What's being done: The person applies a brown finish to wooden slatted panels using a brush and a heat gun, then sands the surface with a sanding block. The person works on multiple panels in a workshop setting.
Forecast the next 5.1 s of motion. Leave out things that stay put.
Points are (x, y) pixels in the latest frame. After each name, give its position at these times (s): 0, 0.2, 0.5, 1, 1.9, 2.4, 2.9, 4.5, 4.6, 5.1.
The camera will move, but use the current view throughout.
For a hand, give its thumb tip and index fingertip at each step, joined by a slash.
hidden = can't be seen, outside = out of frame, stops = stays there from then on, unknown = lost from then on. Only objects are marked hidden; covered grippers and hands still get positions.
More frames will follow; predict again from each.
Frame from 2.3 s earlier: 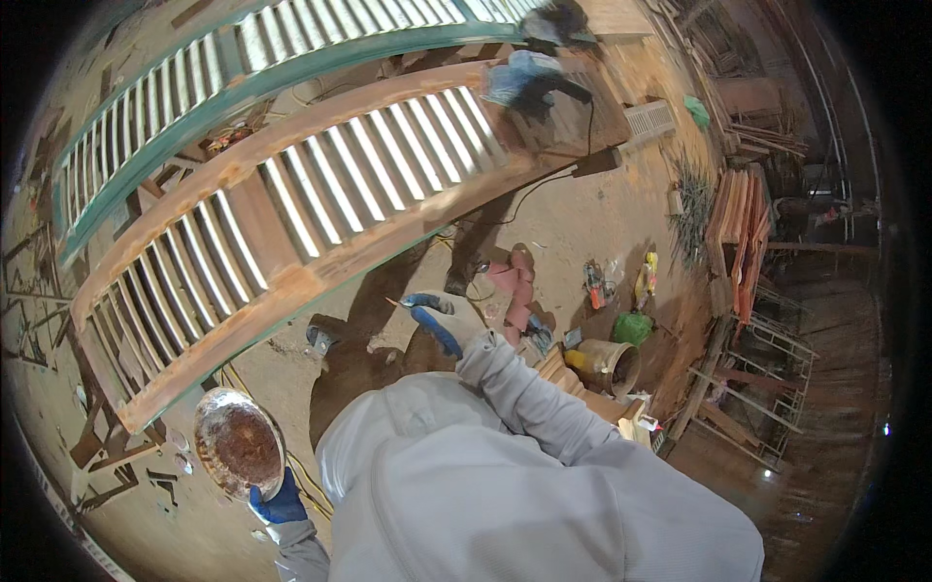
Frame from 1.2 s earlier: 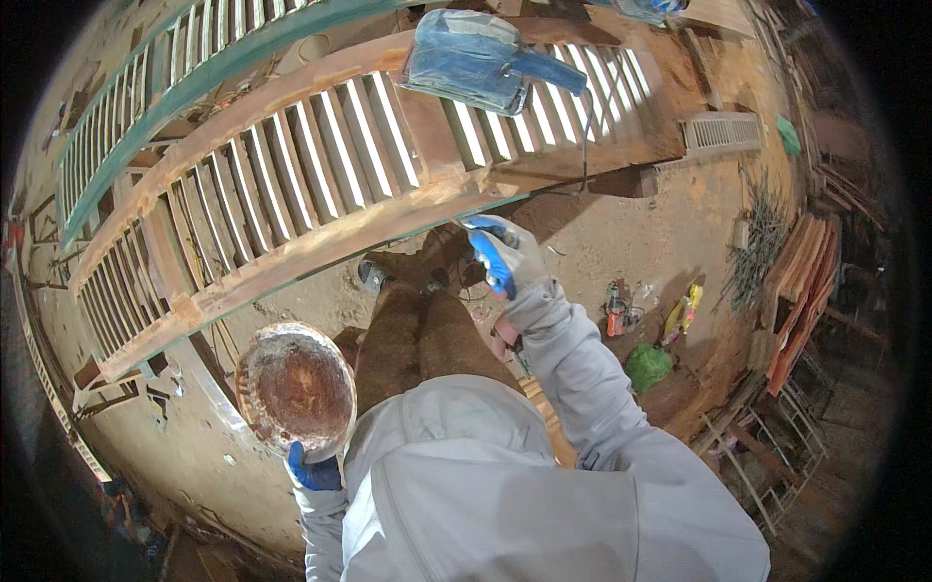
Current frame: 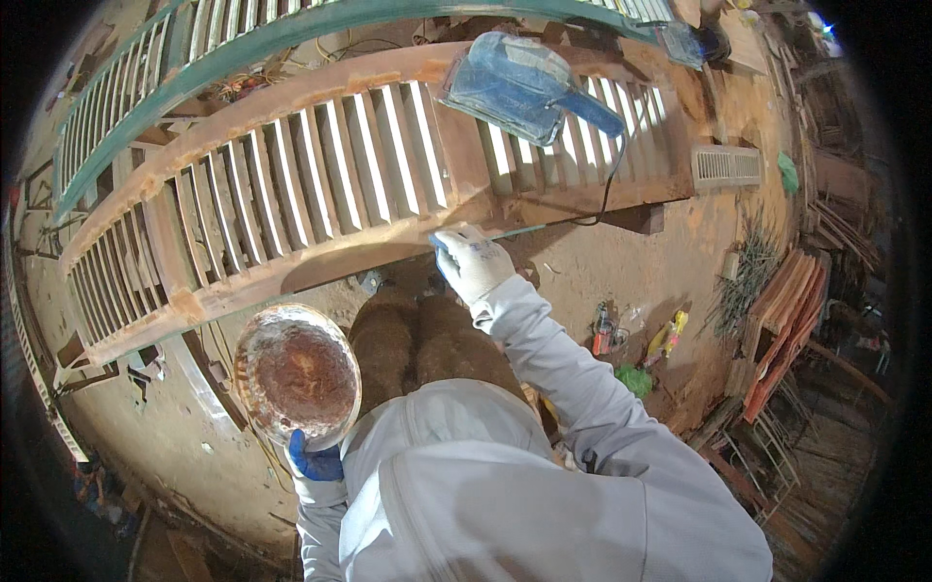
metal bowl of brown filler: (297, 375) (298, 363) (308, 339) (321, 285) (380, 273) (413, 314) (432, 364) (378, 295) (354, 265) (379, 208)
small filler spatula: (433, 237) (420, 223) (337, 283) (315, 268) (541, 245) (628, 241) (560, 195) (656, 217) (660, 211) hidden
left hand: (293, 433)/(297, 406) (293, 421)/(296, 392) (295, 404)/(302, 375) (320, 379)/(316, 356) (370, 377)/(378, 359) (428, 386)/(424, 357) (464, 423)/(452, 396) (438, 368)/(434, 328) (407, 327)/(398, 296) (393, 276)/(399, 264)
right hand: (441, 253)/(437, 235) (440, 238)/(433, 219) (373, 298)/(357, 277) (337, 278)/(331, 262) (404, 265)/(404, 251) (646, 249)/(630, 244) (568, 213)/(565, 196) (665, 228)/(658, 219) (667, 220)/(659, 213) (507, 229)/(508, 225)

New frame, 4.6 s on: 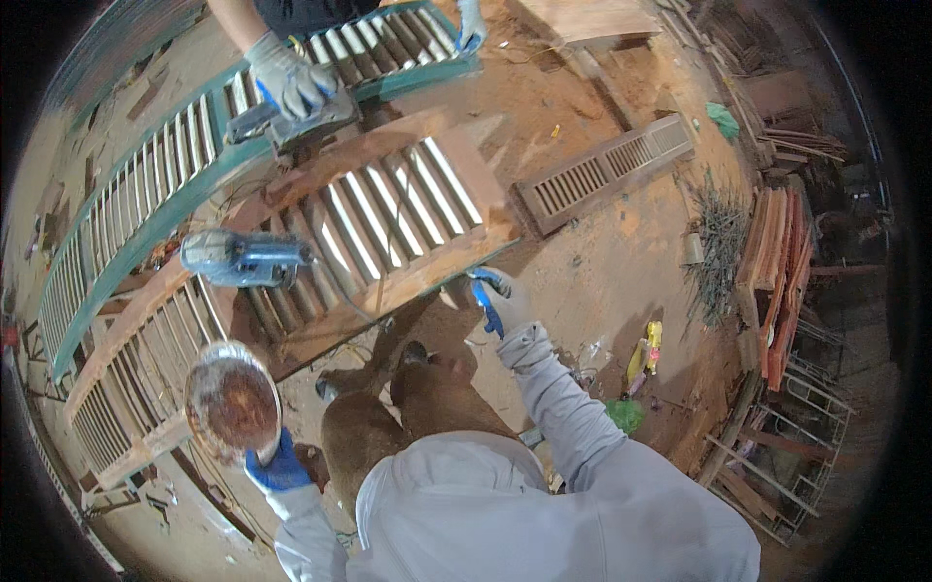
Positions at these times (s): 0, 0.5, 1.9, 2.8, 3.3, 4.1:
metal bowl of brown filler: (233, 404) (230, 361) hidden hidden hidden (54, 426)
left hand: (246, 451)/(248, 427) (243, 412)/(252, 402) (426, 486)/(429, 479) (297, 553)/(297, 552) (225, 561)/(228, 560) (65, 449)/(66, 444)
right hand: (474, 283)/(468, 276) (259, 375)/(259, 371) (196, 508)/(185, 506) (137, 471)/(118, 455) (107, 454)/(90, 419) (124, 456)/(112, 423)

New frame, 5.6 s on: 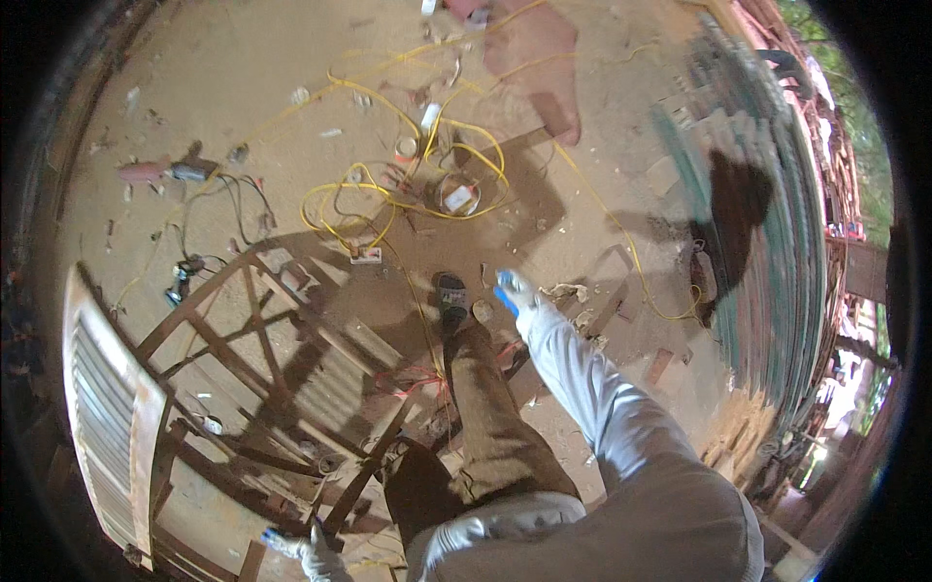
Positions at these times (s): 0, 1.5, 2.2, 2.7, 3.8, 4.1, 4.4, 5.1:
round tin of sawdust: (457, 195) (416, 314) outside outside outside outside outside outside
white glue bottle with red nozzle: (459, 198) (431, 322) outside outside outside outside outside outside
left hand: (313, 517)/(266, 521) (329, 503)/(280, 514) outside outside outside outside outside outside
right hand: (497, 287)/(498, 275) (457, 289)/(450, 284) outside outside outside outside outside outside

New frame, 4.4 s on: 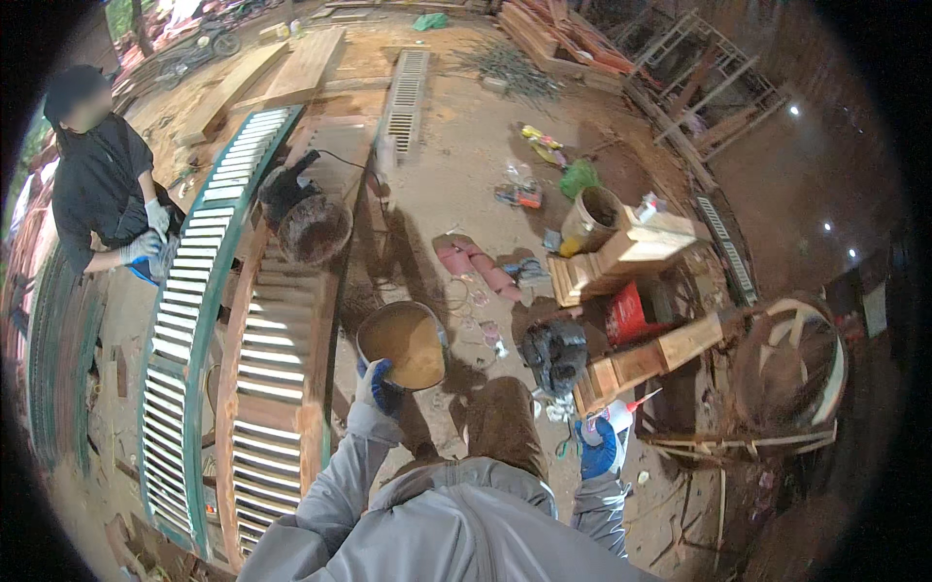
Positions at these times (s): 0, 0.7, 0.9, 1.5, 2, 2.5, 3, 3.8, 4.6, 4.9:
round tin of sawdust: (402, 345) (392, 180) (369, 157) (338, 179) (341, 142) stops
white glue bottle with red nozzle: (613, 420) (545, 118) (526, 112) (448, 49) (365, 49) (337, 63) (306, 59) (272, 74) stops
left hand: (384, 366)/(374, 350) (389, 194)/(391, 194) (374, 166)/(375, 168) (345, 179)/(343, 197) (352, 124)/(342, 133) (335, 98)/(333, 104) (294, 89)/(281, 100) (289, 114)/(286, 126) (273, 114)/(266, 121) (273, 115)/(271, 121)
right hand: (599, 425)/(611, 410) (541, 124)/(541, 116) (523, 113)/(525, 106) (445, 51)/(445, 49) (367, 52)/(360, 51) (339, 65)/(331, 66) (307, 61)/(300, 63) (275, 74)/(267, 78) stops

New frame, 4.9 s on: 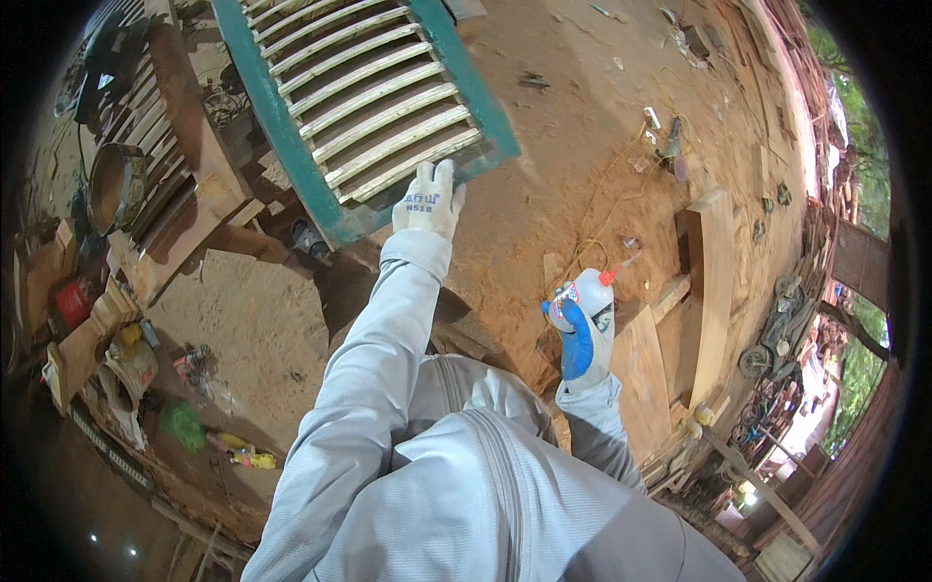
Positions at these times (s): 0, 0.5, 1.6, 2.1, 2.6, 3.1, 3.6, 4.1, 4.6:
white glue bottle with red nozzle: (582, 295) (579, 276) (554, 273) (556, 278) (564, 281) (563, 278) stops
small wood sliver: hidden (404, 188) (354, 202) stops
left hand: (460, 190)/(448, 172) (392, 187)/(400, 185) (344, 204)/(347, 213) (339, 204)/(339, 203) (354, 212)/(339, 190) (349, 209)/(346, 200) (343, 204)/(344, 207) (336, 204)/(341, 206) (344, 207)/(349, 210)
right hand: (568, 303)/(587, 273) (562, 286)/(581, 254) (535, 282)/(554, 249) (539, 287)/(558, 253) (548, 290)/(567, 257) (547, 288)/(566, 255) (547, 286)/(565, 253) (546, 283)/(564, 251) (546, 277)/(564, 247)

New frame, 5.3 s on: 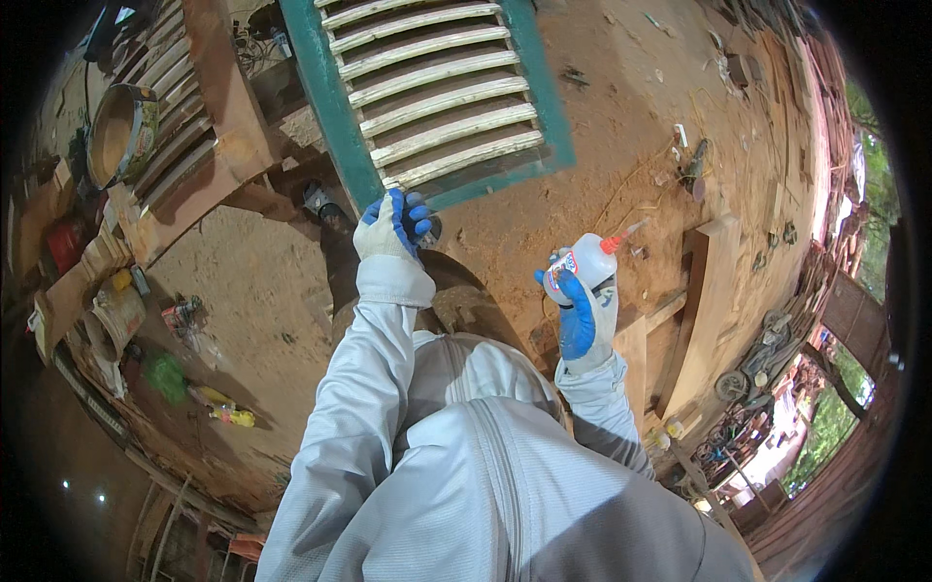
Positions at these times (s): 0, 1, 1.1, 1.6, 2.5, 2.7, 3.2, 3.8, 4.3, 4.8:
white glue bottle with red nozzle: (582, 266) (589, 263) (586, 259) (576, 247) (541, 235) (521, 230) (500, 225) (487, 221) stops
left hand: (389, 187)/(394, 193) (392, 197)/(396, 201) (395, 195)/(399, 200) (385, 189)/(405, 194) (394, 195)/(412, 200) stops
right hand: (565, 274)/(585, 241) (570, 269)/(591, 238) (565, 266)/(587, 233) (555, 256)/(577, 221) (512, 256)/(539, 213) (501, 255)/(525, 204) (492, 253)/(504, 198) (482, 245)/(496, 194) stops

